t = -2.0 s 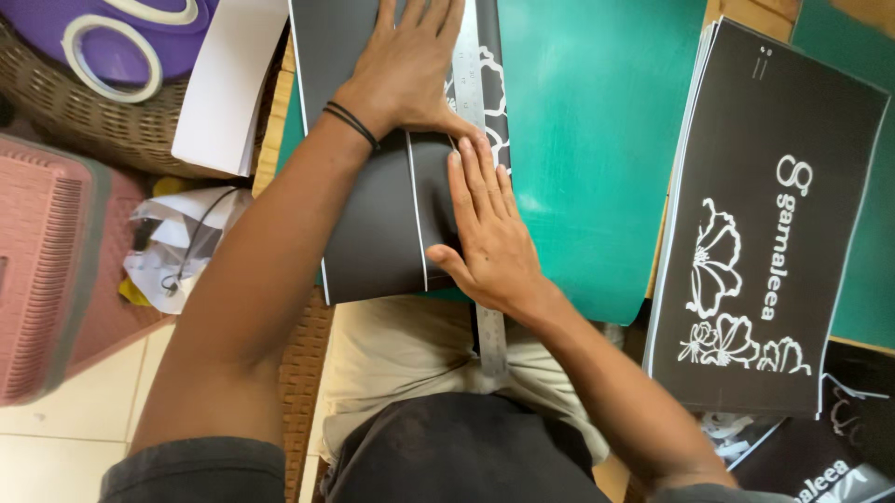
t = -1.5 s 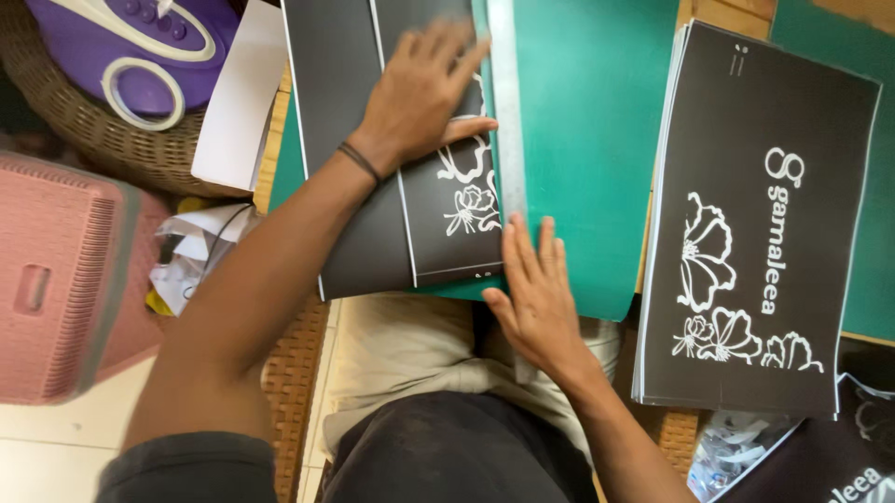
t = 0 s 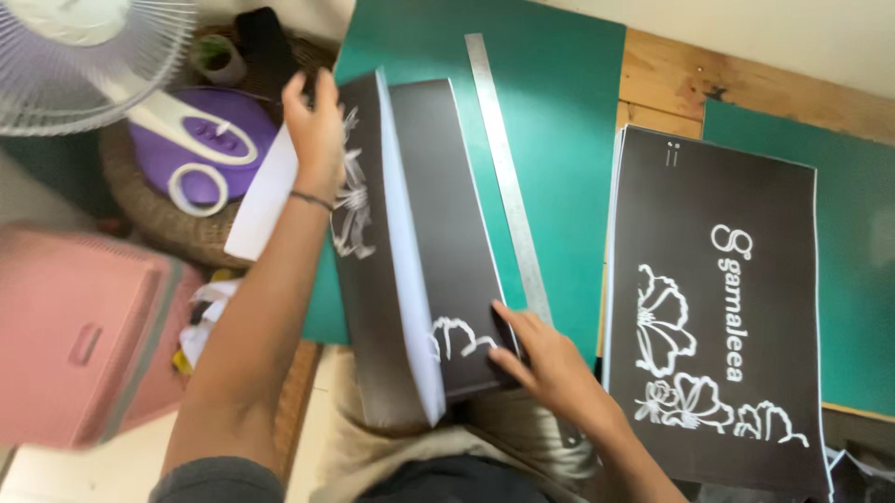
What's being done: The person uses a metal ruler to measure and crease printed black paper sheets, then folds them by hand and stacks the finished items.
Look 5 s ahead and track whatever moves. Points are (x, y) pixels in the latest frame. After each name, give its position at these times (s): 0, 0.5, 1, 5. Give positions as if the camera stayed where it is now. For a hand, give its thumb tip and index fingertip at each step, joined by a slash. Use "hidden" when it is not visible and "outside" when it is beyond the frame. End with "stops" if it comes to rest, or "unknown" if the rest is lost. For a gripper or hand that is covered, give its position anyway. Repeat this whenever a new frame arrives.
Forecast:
long metal ruler: (519, 233) (521, 205) (473, 214) (482, 225)
folded black printed paper sheet: (420, 245) (432, 229) (403, 213) (422, 213)
left hand: (336, 69)/(312, 56) (455, 125)/(440, 64) (454, 109)/(441, 59) (448, 82)/(421, 87)
right hand: (499, 352)/(507, 296) (545, 387)/(539, 316) (482, 351)/(492, 300) (490, 325)/(497, 294)

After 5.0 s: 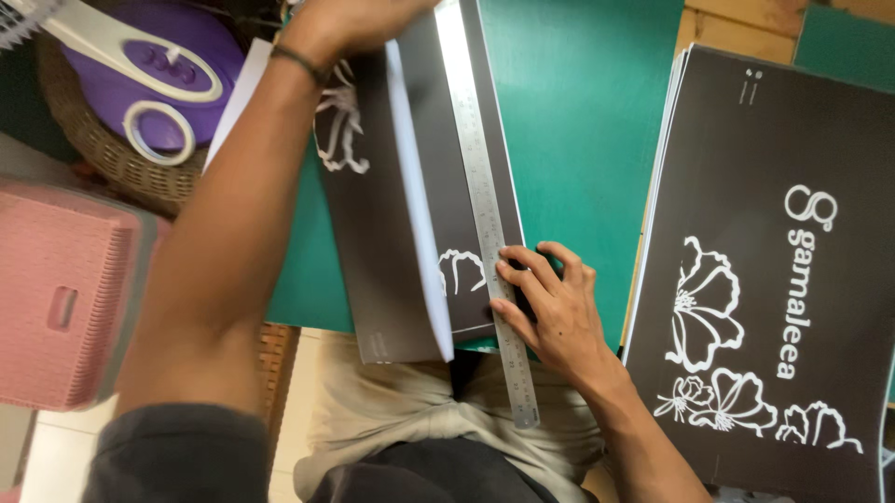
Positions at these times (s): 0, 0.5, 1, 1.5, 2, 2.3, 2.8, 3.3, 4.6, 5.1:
long metal ruler: (482, 189) (485, 190) (484, 191) (481, 194) (488, 197) (485, 203) (490, 207) (491, 208) (484, 201) (476, 191)
folded black printed paper sheet: (413, 175) (412, 170) (412, 176) (409, 184) (418, 186) (413, 188) (419, 190) (422, 191) (420, 178) (408, 165)
left hand: outside/(404, 9) (488, 199)/(459, 61) (479, 210)/(460, 51) (476, 214)/(452, 49) (478, 215)/(453, 45) (476, 214)/(450, 47) (480, 215)/(453, 44) (482, 213)/(453, 45) (472, 215)/(439, 49) (471, 220)/(439, 49)
right hand: (495, 303)/(502, 268) (500, 301)/(506, 267) (497, 308)/(503, 263) (501, 313)/(501, 263) (620, 302)/(578, 274) (567, 276)/(556, 237) (552, 182)/(535, 147) (536, 97)/(516, 79) outside unknown

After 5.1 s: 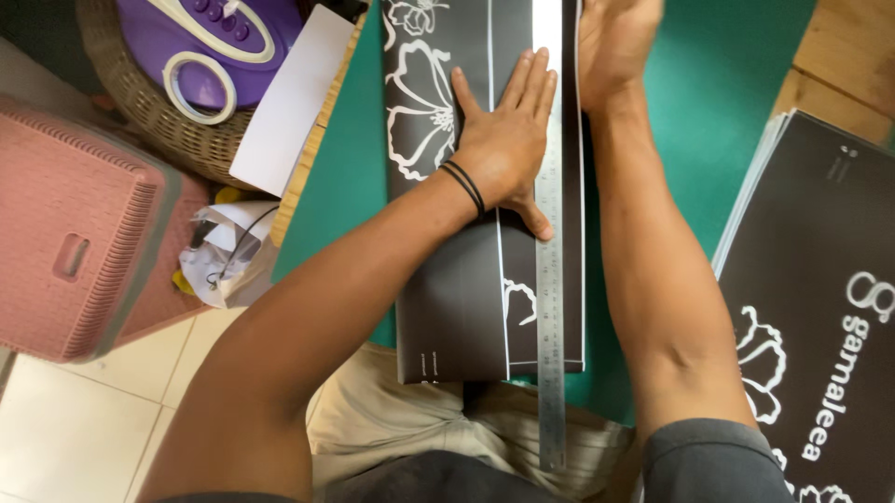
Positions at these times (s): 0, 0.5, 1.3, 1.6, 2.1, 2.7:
long metal ruler: (548, 224) (552, 234) (556, 243) (556, 232) (562, 241) (585, 264)
folded black printed paper sheet: (482, 182) (484, 191) (475, 219) (478, 213) (494, 200) (486, 219)
left hand: (537, 251)/(543, 71) (539, 251)/(547, 71) (549, 234)/(543, 97) (546, 225)/(513, 147) (580, 218)/(563, 64) (566, 223)/(617, 130)

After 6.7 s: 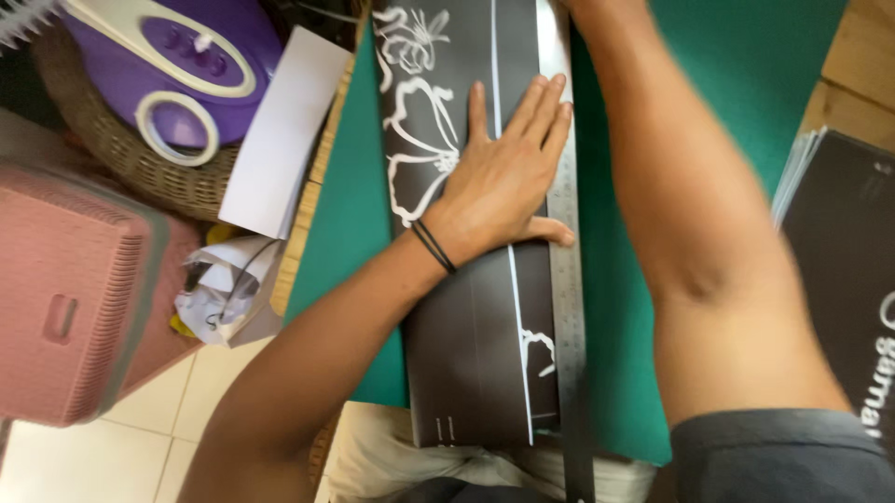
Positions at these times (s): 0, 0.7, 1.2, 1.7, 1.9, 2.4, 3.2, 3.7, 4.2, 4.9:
long metal ruler: (564, 245) (581, 255) (599, 255) (658, 305) (680, 283) (697, 354) stops
folded black printed paper sheet: (475, 224) (492, 255) (512, 256) (537, 244) (537, 254) (516, 289) outside outside stops
pair of flat black printed paper sheets: (839, 307) (839, 307) (839, 307) (839, 307) (839, 307) (839, 307) (839, 307) (881, 418) (860, 407) (858, 417)
left hand: (569, 249)/(566, 98) (580, 232)/(567, 63) (579, 206)/(557, 111) (597, 118)/(551, 52) (549, 132)/(504, 61) (484, 341)/(456, 274) (527, 400)/(537, 346) (528, 389)/(538, 342) (511, 368)/(515, 345) (506, 363)/(498, 351)

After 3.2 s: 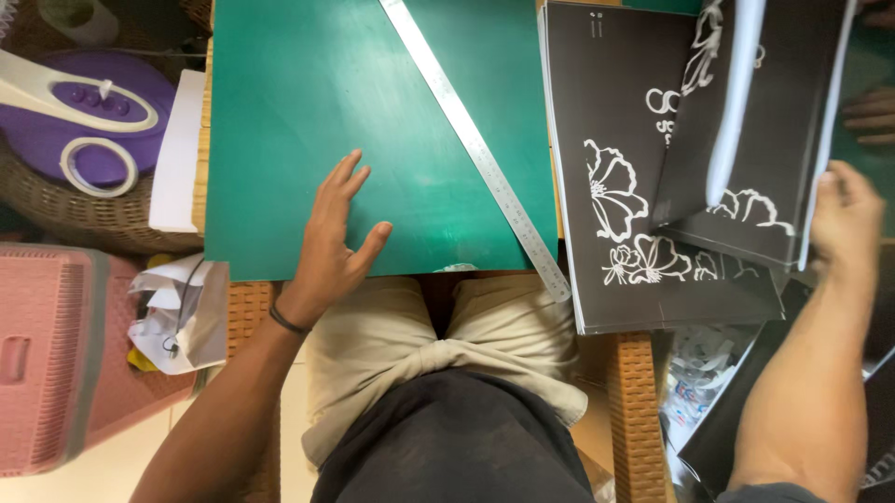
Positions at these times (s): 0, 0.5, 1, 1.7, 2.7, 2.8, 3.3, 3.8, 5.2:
folded black printed paper sheet: (755, 119) (860, 157) (860, 157) (860, 157) (860, 157) (860, 157) hidden hidden hidden
pair of flat black printed paper sheets: (643, 168) (671, 157) (661, 162) (658, 165) (662, 158) (658, 150) (688, 179) (329, 211) (346, 113)
left hand: (388, 223)/(365, 166) (387, 216)/(370, 168) (370, 207)/(364, 187) (376, 218)/(369, 214) (375, 220)/(369, 200) (375, 220)/(369, 200) (374, 225)/(379, 202) (122, 291)/(146, 294) (35, 300)/(73, 284)
right hand: (828, 169)/(836, 152) (615, 332)/(604, 262) (617, 325)/(605, 291) (609, 330)/(601, 283) (618, 302)/(612, 286) (622, 303)/(631, 274) (696, 254)/(690, 224) (344, 302)/(290, 305) (257, 361)/(186, 357)

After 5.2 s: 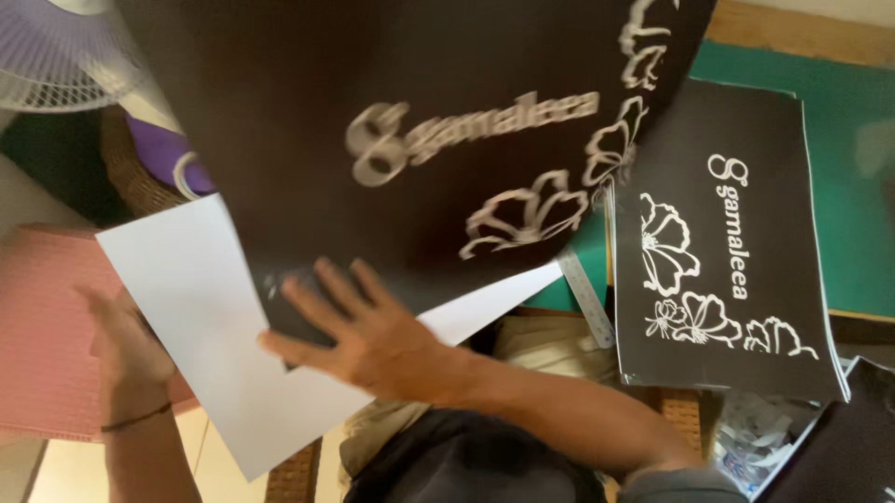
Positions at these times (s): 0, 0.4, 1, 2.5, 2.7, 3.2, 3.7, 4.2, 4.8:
pair of flat black printed paper sheets: (413, 154) (334, 263) (480, 188) (549, 370) (567, 385) (541, 372) (507, 265) (415, 262) (436, 242)
left hand: (122, 277)/(151, 269) (172, 290)/(167, 272) (104, 248)/(27, 201) outside/(88, 196) outside/(84, 208) outside/(115, 236) outside (273, 108)/(275, 127) (304, 75)/(312, 84)
right hand: (315, 359)/(263, 341) (348, 493)/(324, 476) (599, 169)/(632, 167) outside outside outside unknown

